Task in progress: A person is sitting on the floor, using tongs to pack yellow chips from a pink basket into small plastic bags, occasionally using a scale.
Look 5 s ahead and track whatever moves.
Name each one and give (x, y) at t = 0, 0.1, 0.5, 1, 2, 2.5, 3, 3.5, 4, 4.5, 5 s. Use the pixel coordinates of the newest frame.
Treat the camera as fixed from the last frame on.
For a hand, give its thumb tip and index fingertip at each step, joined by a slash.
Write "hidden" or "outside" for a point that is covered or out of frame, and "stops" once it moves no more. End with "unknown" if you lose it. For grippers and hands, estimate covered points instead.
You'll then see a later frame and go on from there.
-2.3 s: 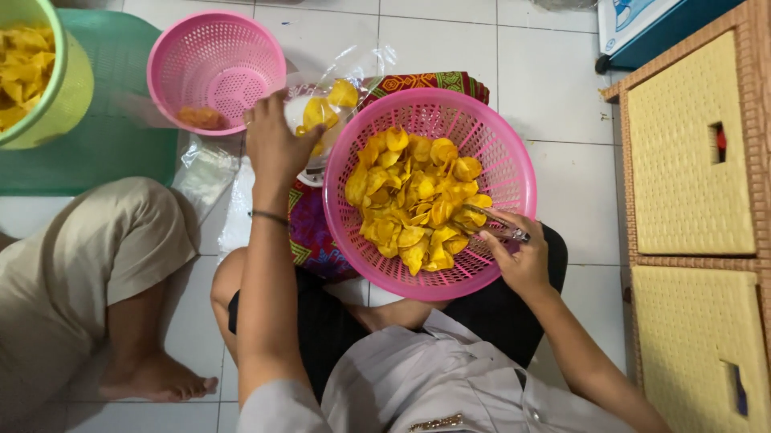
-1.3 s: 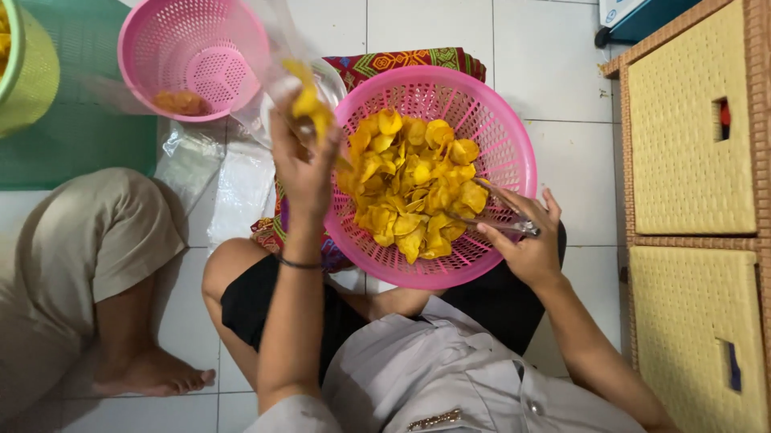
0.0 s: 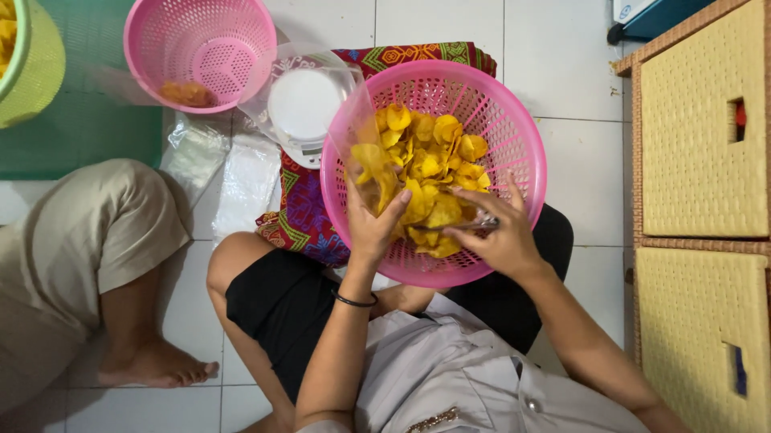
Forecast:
metal tongs: (464, 216) (480, 209) (539, 182) (473, 235) (646, 198) (650, 219) (602, 221) (573, 221) (651, 219) (503, 208) (492, 210)
clear plastic bag with several chips: (367, 156) (368, 156) (376, 157) (380, 146) (432, 166) (448, 181) (457, 184) (462, 194) (461, 186) (425, 163) (377, 152)
left hand: (410, 195)/(363, 152) (412, 196)/(369, 154) (408, 187)/(375, 163) (415, 184)/(380, 159) (433, 200)/(402, 163) (441, 209)/(412, 162) (446, 213)/(419, 163) (451, 220)/(429, 169) (449, 221)/(426, 175) (438, 200)/(392, 163) (425, 199)/(378, 158)
right hand: (444, 233)/(454, 192) (456, 224)/(469, 186) (514, 193)/(536, 166) (452, 250)/(454, 217) (640, 206)/(657, 188) (638, 228)/(676, 208) (582, 232)/(612, 209) (551, 240)/(571, 210) (643, 227)/(682, 210) (487, 214)/(499, 204) (474, 215)/(484, 204)

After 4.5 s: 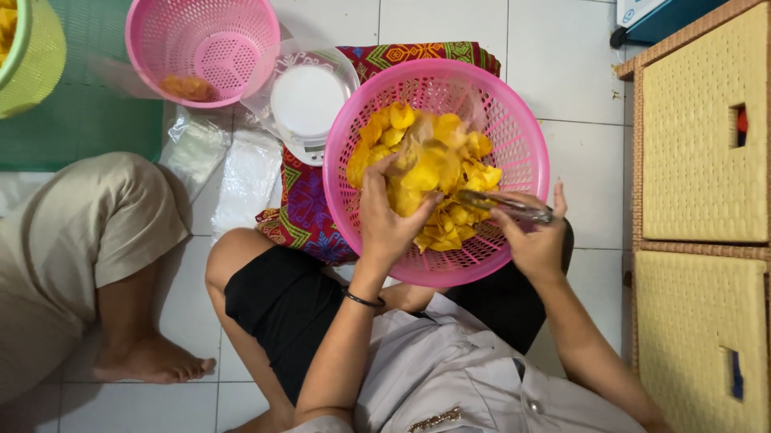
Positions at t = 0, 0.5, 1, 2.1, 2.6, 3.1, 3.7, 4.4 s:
clear plastic bag with several chips: (429, 159) (381, 147) (325, 47) (322, 81) stops
left hand: (441, 197)/(397, 158) (429, 196)/(383, 153) (341, 73)/(294, 35) (343, 185)/(333, 159) (343, 182)/(333, 160) (347, 184)/(338, 163) (344, 185)/(336, 162) (355, 190)/(342, 160)
right hand: (490, 212)/(503, 202) (477, 212)/(487, 202) stops

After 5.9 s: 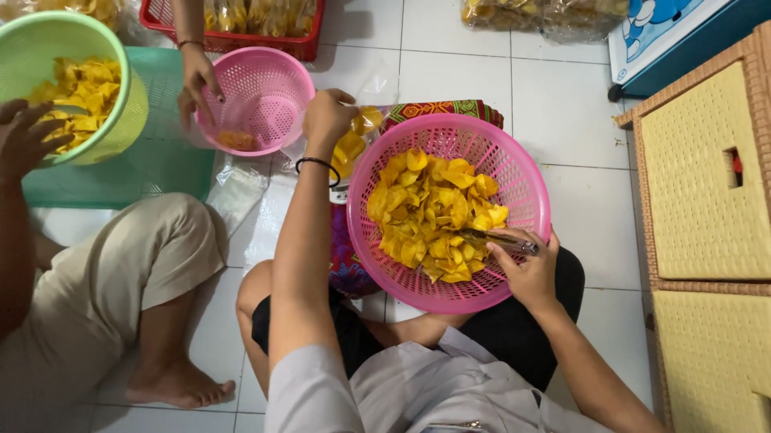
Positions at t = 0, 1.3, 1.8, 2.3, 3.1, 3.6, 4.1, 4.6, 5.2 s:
metal tongs: (498, 241) (501, 235) (496, 236) (524, 269) (631, 170) (606, 179) (586, 187) (570, 192) (568, 242)
clear plastic bag with several chips: (358, 130) (257, 109) (271, 105) hidden hidden hidden hidden hidden hidden
small clear plastic bag: hidden hidden hidden hidden hidden hidden hidden (537, 181) (523, 231)
left hand: (356, 113)/(350, 105) (264, 127)/(262, 116) (259, 125)/(250, 116) (466, 276)/(438, 206) (455, 254)/(429, 211) (447, 239)/(430, 206) (446, 237)/(436, 213) (442, 238)/(435, 218) (543, 310)/(519, 234)
right hand: (487, 245)/(493, 236) (484, 242)/(490, 233) (481, 243)/(487, 232) (504, 301)/(524, 246) (594, 182)/(592, 179) (533, 172)/(540, 174) (523, 199)/(531, 200) (551, 204)/(563, 219) (539, 261)/(537, 266)

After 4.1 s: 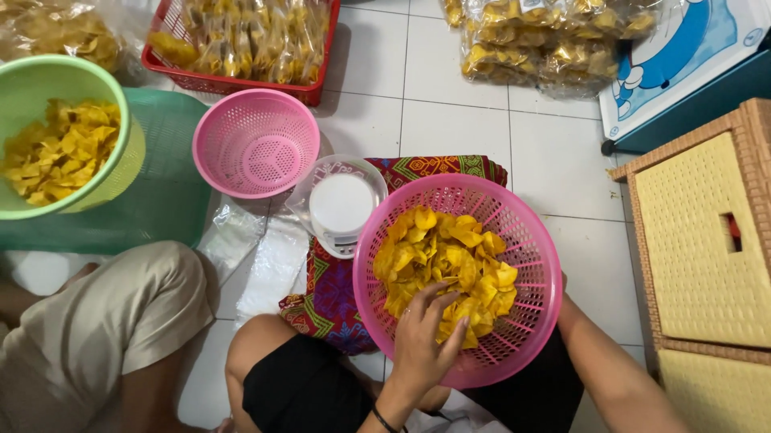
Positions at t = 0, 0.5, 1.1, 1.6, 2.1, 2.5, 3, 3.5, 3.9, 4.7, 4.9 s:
metal tongs: (599, 254) (580, 256) (589, 322) (572, 339) (553, 345) (554, 354) (555, 360) (619, 320) (586, 346) (554, 314) (534, 331)
small clear plastic bag: hidden (546, 242) (540, 306) (512, 313) (493, 302) (492, 297) (514, 353) (546, 319) (471, 258) (521, 300) (528, 300)
left hand: (466, 322)/(455, 295) (462, 323)/(453, 300) (579, 418)/(548, 329) (486, 329)/(496, 320) (466, 316)/(469, 296) (455, 312)/(468, 297) (504, 380)/(512, 370) (526, 367)/(534, 354) (478, 325)/(481, 295) (556, 400)/(533, 327) (519, 365)/(505, 325)
right hand: (531, 259)/(539, 258) (561, 267)/(573, 282) (560, 340)/(557, 344) (549, 352)/(535, 330) (567, 340)/(530, 336) (570, 335)/(530, 353) (539, 395)/(540, 359) (588, 306)/(578, 302) (640, 335)/(548, 320) (531, 332)/(532, 340) (514, 348)/(519, 348)

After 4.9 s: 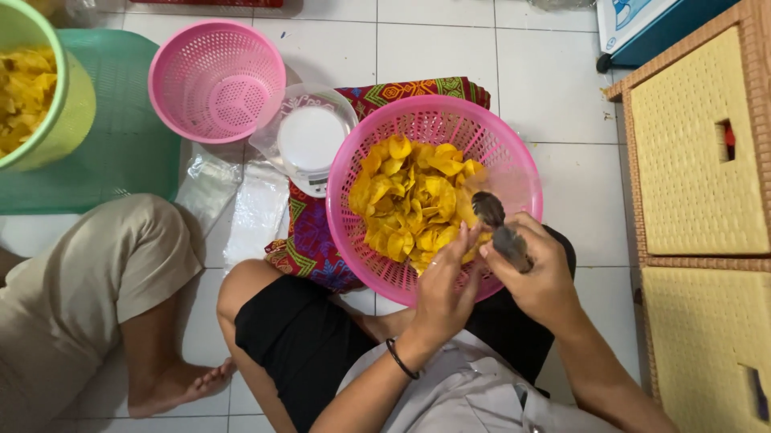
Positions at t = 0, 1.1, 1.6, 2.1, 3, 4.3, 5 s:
metal tongs: (501, 232) (497, 273) (516, 244) (485, 257) (473, 226) (481, 250) (491, 260)
small clear plastic bag: (494, 202) (436, 188) (465, 202) (435, 185) (376, 213) (423, 214) (431, 221)
left hand: (486, 265)/(469, 225) (431, 241)/(437, 207) (480, 263)/(480, 233) (451, 219)/(459, 184) (377, 199)/(373, 185) (437, 218)/(445, 203) (447, 217)/(469, 215)
right hand: (482, 251)/(486, 250) (533, 246)/(468, 261) (550, 234)/(495, 233) (495, 261)/(477, 248) (475, 246)/(488, 225) (506, 276)/(494, 261) (496, 284)/(492, 253)

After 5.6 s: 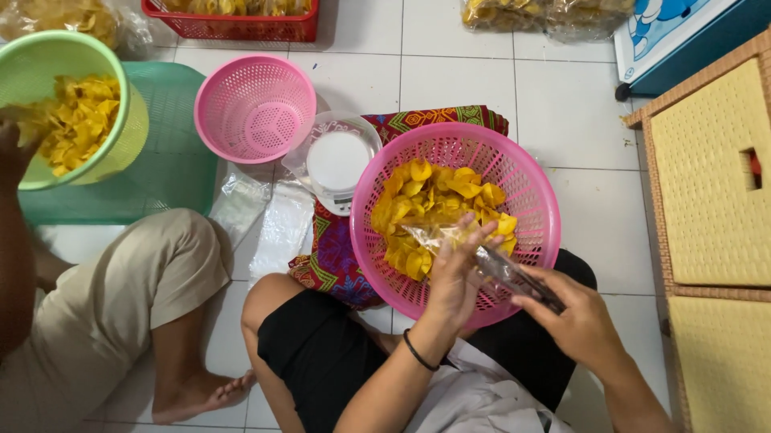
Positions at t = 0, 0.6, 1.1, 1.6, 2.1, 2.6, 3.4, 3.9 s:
metal tongs: (514, 277) (499, 281) (509, 277) (517, 280) (549, 253) (501, 210) (542, 256) (557, 301)
small clear plastic bag: (458, 247) (467, 254) (456, 254) (454, 241) (427, 248) (422, 251) (425, 248) (428, 249)
left hand: (475, 239)/(470, 214) (497, 255)/(487, 233) (498, 257)/(489, 234) (485, 248)/(498, 244) (405, 220)/(407, 207) (398, 221)/(404, 212) (399, 220)/(405, 210) (410, 223)/(412, 210)
right hand: (518, 306)/(521, 269) (510, 301)/(514, 277) (516, 295)/(517, 267) (513, 303)/(521, 266) (549, 288)/(567, 239) (507, 233)/(516, 202) (549, 281)/(549, 247) (564, 325)/(560, 291)

